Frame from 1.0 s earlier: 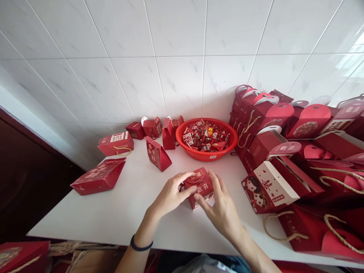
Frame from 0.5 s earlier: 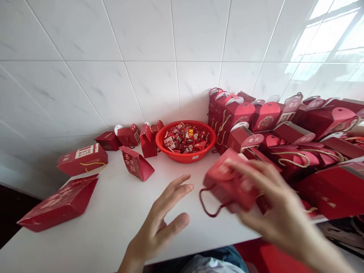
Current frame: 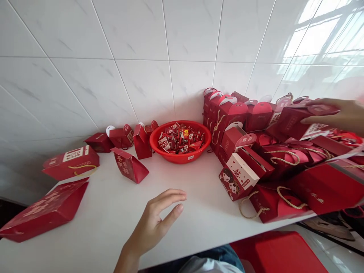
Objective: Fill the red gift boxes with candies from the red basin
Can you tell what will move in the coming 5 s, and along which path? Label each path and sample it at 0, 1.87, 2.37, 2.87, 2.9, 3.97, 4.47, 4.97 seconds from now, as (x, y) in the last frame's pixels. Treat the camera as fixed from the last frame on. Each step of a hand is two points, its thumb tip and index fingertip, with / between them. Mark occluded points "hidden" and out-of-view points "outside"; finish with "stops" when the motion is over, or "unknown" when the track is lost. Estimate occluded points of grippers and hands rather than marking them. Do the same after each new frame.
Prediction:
small red gift box with cord handle: (297, 122) (287, 127) (276, 126) stops
red floral gift box with gold characters: (130, 165) (130, 165) (130, 165) (130, 165) (130, 165) (165, 192) (169, 183) (169, 182)
left hand: (180, 206)/(187, 200) (185, 208)/(191, 203) (175, 205)/(182, 202) (126, 178)/(129, 172) (123, 176)/(126, 170) (163, 159)/(159, 170) (166, 162)/(159, 172) (161, 149)/(164, 157)
right hand: (295, 115)/(300, 108) (286, 124)/(293, 111) unknown

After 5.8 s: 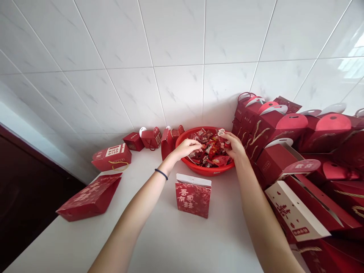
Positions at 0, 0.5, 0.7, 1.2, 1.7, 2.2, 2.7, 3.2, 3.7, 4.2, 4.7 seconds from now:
red floral gift box with gold characters: (193, 196) (193, 196) (193, 196) (193, 196) (193, 196) (193, 196) (193, 196) (193, 196) (198, 191) stops
handful of red wrapped candies: (223, 138) (229, 144) (231, 145) (229, 144) (228, 144) (231, 145) (230, 145) (225, 142) (214, 153) (201, 162) hidden
left hand: (202, 146)/(203, 149) (207, 155)/(209, 150) (207, 155)/(208, 151) (207, 135)/(203, 140) (222, 138)/(221, 137) (210, 145)/(217, 144) (216, 139)/(216, 140) (200, 146)/(198, 139) (194, 175)/(195, 180) (195, 184)/(197, 171) (195, 183)/(195, 171)
right hand: (218, 135)/(222, 134) (226, 138)/(228, 137) (227, 140)/(229, 137) (227, 137)/(227, 135) (225, 136)/(227, 135) (230, 135)/(232, 135) (226, 134)/(228, 134) (214, 137)/(218, 136) (201, 153)/(204, 150) (196, 162)/(196, 163) (193, 154)/(189, 161)

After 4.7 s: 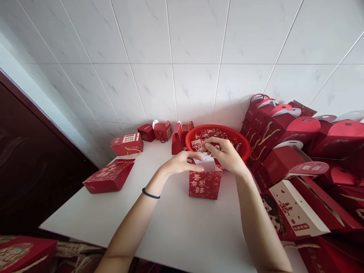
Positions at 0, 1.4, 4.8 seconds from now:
red floral gift box with gold characters: (205, 180) (207, 180) (301, 106)
left hand: (204, 171)/(204, 162) (202, 165)/(204, 157) (178, 136)/(179, 134)
right hand: (205, 144)/(201, 150) (222, 165)/(220, 168) unknown

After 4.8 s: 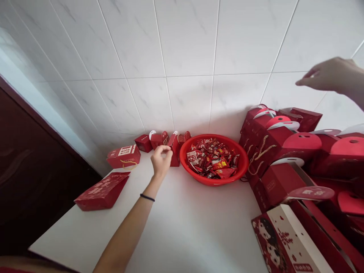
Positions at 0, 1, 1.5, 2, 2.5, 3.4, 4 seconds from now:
plain red gift box with oval window: (174, 150) (190, 201) (192, 207) stops
bunch of candies with a white and red packet: hidden hidden hidden hidden (219, 148) (224, 155) (232, 152)
left hand: (170, 151)/(171, 149) (186, 170)/(188, 166) (190, 181)/(196, 182) (190, 156)/(197, 152) (214, 144)/(212, 147) (210, 145)/(214, 142) (203, 154)/(211, 155)

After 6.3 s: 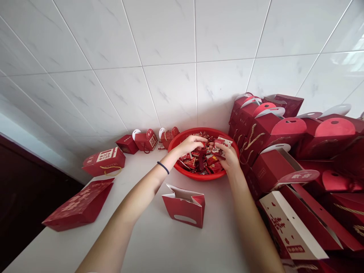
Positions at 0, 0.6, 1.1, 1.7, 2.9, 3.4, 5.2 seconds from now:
left hand: (202, 146)/(209, 142) (209, 142)/(211, 135) (201, 152)/(206, 151) (190, 168)/(195, 161) (202, 142)/(203, 139) (199, 143)/(199, 139) (201, 159)/(205, 156)

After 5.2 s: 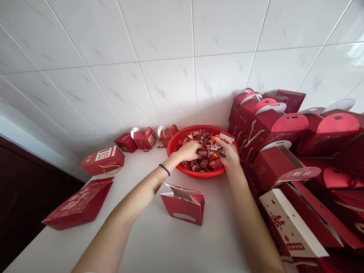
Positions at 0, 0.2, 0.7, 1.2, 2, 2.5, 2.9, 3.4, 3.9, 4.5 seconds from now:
plain red gift box with oval window: (183, 205) (183, 205) (183, 205) (192, 194) (191, 195) (191, 196) stops
bunch of candies with a white and red packet: (224, 141) (220, 141) (221, 142) (206, 159) (195, 162) (182, 161) (182, 160) (184, 159) (191, 155) (199, 156)
left hand: (200, 157)/(204, 154) (200, 151)/(201, 145) (168, 191)/(172, 189) (182, 183)/(188, 171) (181, 189)/(190, 177) (182, 187)/(188, 178) (187, 175)/(188, 177) (186, 172)/(188, 175) (185, 171)/(187, 170) (181, 179)/(187, 175)
right hand: (213, 138)/(217, 136) (210, 139)/(213, 137) (209, 143)/(210, 139) (194, 164)/(192, 154) (183, 172)/(181, 165) (166, 171)/(173, 166) (166, 167)/(172, 159) (170, 165)/(174, 154) (177, 159)/(183, 155) (186, 162)/(188, 150)

